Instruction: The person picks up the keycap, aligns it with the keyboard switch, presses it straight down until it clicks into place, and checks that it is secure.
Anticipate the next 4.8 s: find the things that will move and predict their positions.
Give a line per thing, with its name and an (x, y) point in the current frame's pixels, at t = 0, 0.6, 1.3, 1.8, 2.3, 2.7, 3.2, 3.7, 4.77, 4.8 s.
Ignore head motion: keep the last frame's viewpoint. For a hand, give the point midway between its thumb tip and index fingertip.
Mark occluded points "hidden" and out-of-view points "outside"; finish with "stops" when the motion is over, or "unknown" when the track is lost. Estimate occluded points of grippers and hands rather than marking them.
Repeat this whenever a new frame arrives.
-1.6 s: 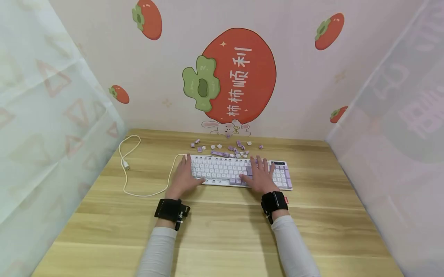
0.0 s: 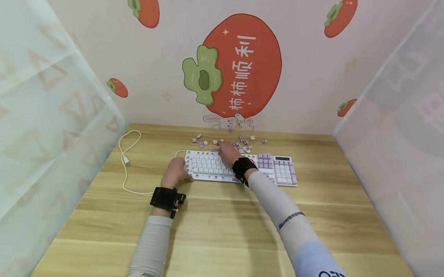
long purple spacebar keycap: (221, 151) (221, 153) (210, 170) (215, 175) (216, 177) (214, 176) stops
right hand: (214, 149) (214, 153) (203, 171) (209, 176) stops

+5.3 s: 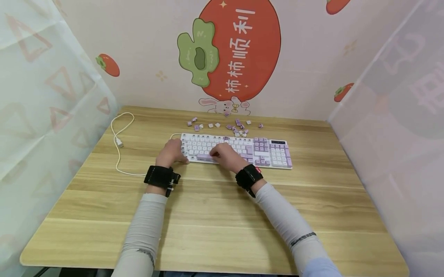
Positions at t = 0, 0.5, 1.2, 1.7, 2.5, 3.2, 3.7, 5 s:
right hand: (207, 157) (207, 158) (207, 157) (214, 158) (216, 140) (232, 135) (222, 128) (199, 132)

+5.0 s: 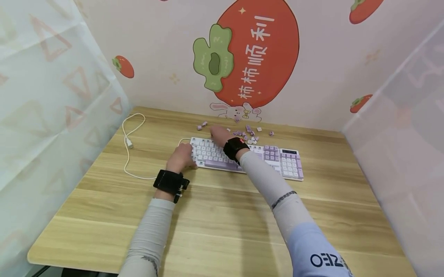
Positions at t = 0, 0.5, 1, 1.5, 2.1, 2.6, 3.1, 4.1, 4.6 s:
medium purple keycap: hidden hidden hidden (221, 135) (222, 134) (218, 140) (199, 146) (193, 151) (192, 151)
right hand: (210, 137) (213, 137) (217, 140) (217, 137) (215, 134) (211, 139) (194, 146) (185, 149) (186, 149)

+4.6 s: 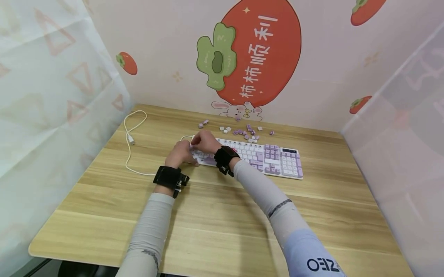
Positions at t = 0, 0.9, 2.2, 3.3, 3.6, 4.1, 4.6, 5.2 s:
wide purple keycap: (249, 128) (249, 128) (249, 128) (252, 130) (254, 130) (247, 132) (246, 134) (237, 141)
right hand: (188, 146) (186, 150) (200, 142) (248, 137) (247, 131) (243, 129) (244, 132) (229, 142)

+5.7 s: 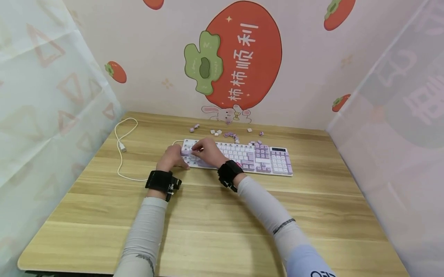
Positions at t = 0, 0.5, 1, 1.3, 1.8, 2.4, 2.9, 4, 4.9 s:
right hand: (187, 151) (179, 156) (178, 158) (178, 158) (180, 159) (180, 157) (183, 156) (181, 160) (194, 140)

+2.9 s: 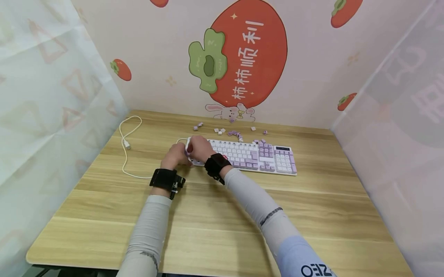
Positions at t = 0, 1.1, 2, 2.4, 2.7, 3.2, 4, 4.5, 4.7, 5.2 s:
small purple keycap: (196, 129) (196, 129) (196, 129) (196, 129) (196, 129) (196, 129) (195, 130) (195, 130) (192, 132) (190, 137)
right hand: (187, 154) (185, 158) (197, 138) (199, 129) (192, 127) (197, 135) (194, 136) (190, 134) (187, 134) (184, 137)

